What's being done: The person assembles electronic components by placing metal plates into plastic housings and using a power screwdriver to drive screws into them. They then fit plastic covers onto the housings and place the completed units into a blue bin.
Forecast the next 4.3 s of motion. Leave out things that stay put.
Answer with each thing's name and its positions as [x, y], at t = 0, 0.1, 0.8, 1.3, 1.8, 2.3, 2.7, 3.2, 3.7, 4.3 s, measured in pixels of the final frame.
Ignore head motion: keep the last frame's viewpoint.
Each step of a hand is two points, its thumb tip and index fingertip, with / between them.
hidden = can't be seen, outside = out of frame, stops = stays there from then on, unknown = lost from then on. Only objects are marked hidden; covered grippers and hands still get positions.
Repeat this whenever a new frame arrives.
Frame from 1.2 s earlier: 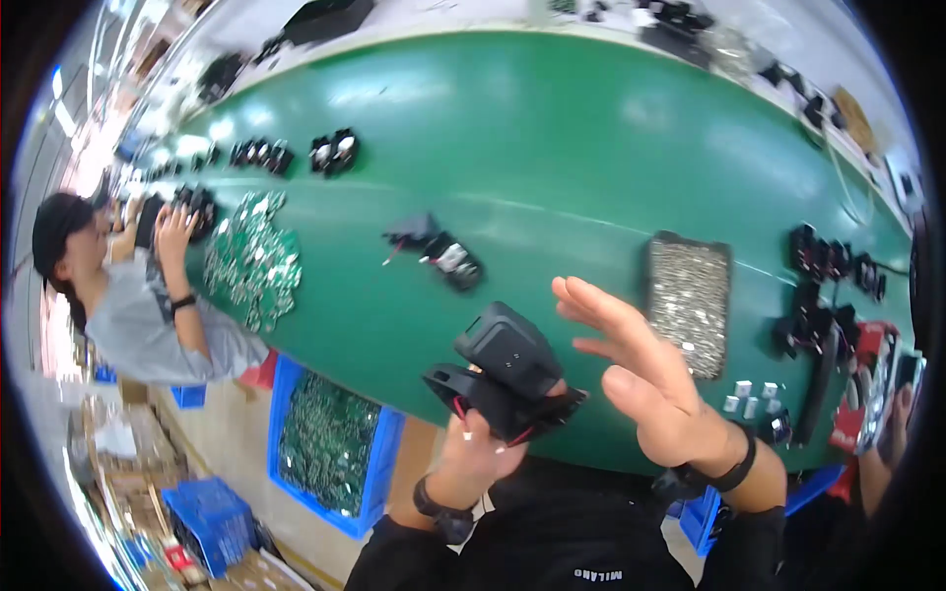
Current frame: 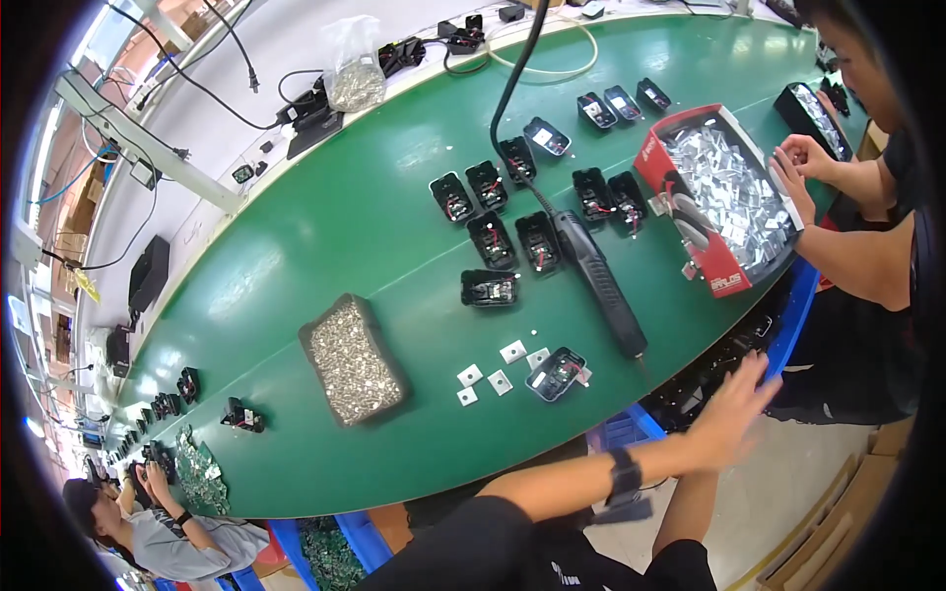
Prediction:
pair of black plastic housings with wires: [470, 192] [470, 192] [470, 192] [467, 197] [457, 191] [445, 180] [434, 106] [561, 213] [479, 348] [538, 356]
black plastic housing: [517, 160] [517, 160] [511, 163] [510, 163] [520, 139] [664, 95] [661, 98] [661, 98] [674, 99] hidden
left hand: [751, 433]/[768, 376] [746, 466]/[773, 408] [450, 226]/[478, 184] [459, 236]/[461, 203] [453, 235]/[450, 200] [454, 230]/[444, 190] [449, 188]/[417, 127] [562, 298]/[559, 219] [506, 395]/[482, 342] [546, 414]/[536, 339]
right hand: [729, 400]/[733, 379] [747, 385]/[751, 368] [535, 169]/[545, 166] [493, 173]/[522, 177] [525, 156]/[541, 146] [669, 104]/[672, 96] [632, 105]/[636, 94] [615, 210]/[612, 180] [681, 107]/[675, 83] [667, 79]/[661, 43]

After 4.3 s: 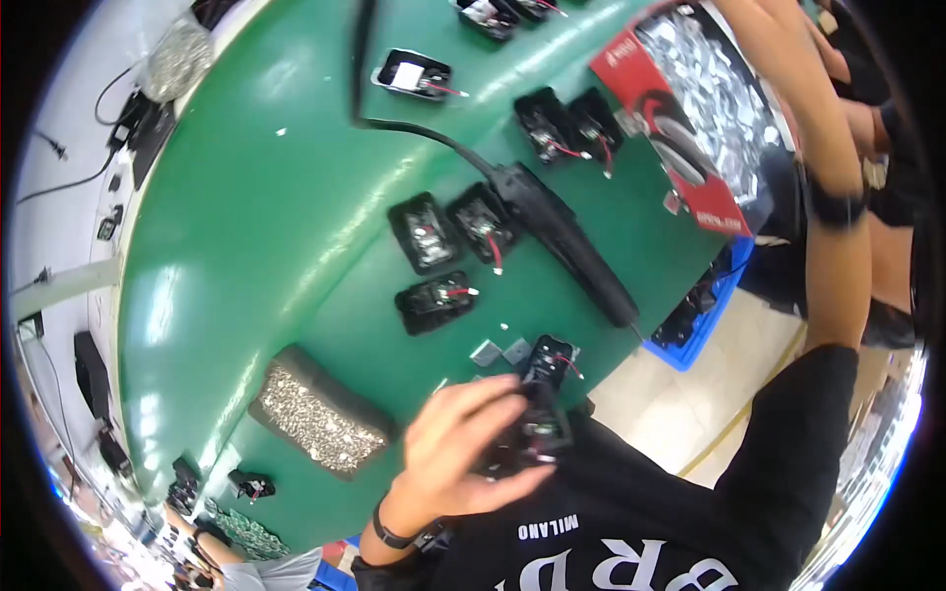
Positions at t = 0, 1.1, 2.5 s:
pair of black plastic housings with wires: [525, 431] [676, 284] hidden
pair of black housings with circuit boards: [569, 124] [569, 124] [748, 249]
pair of open black housings: [454, 228] [454, 228] [433, 232]
left hand: [541, 459]/[514, 400] [675, 291]/[657, 264] [459, 259]/[442, 235]
right hand: outside [719, 272]/[732, 251] [739, 258]/[743, 222]

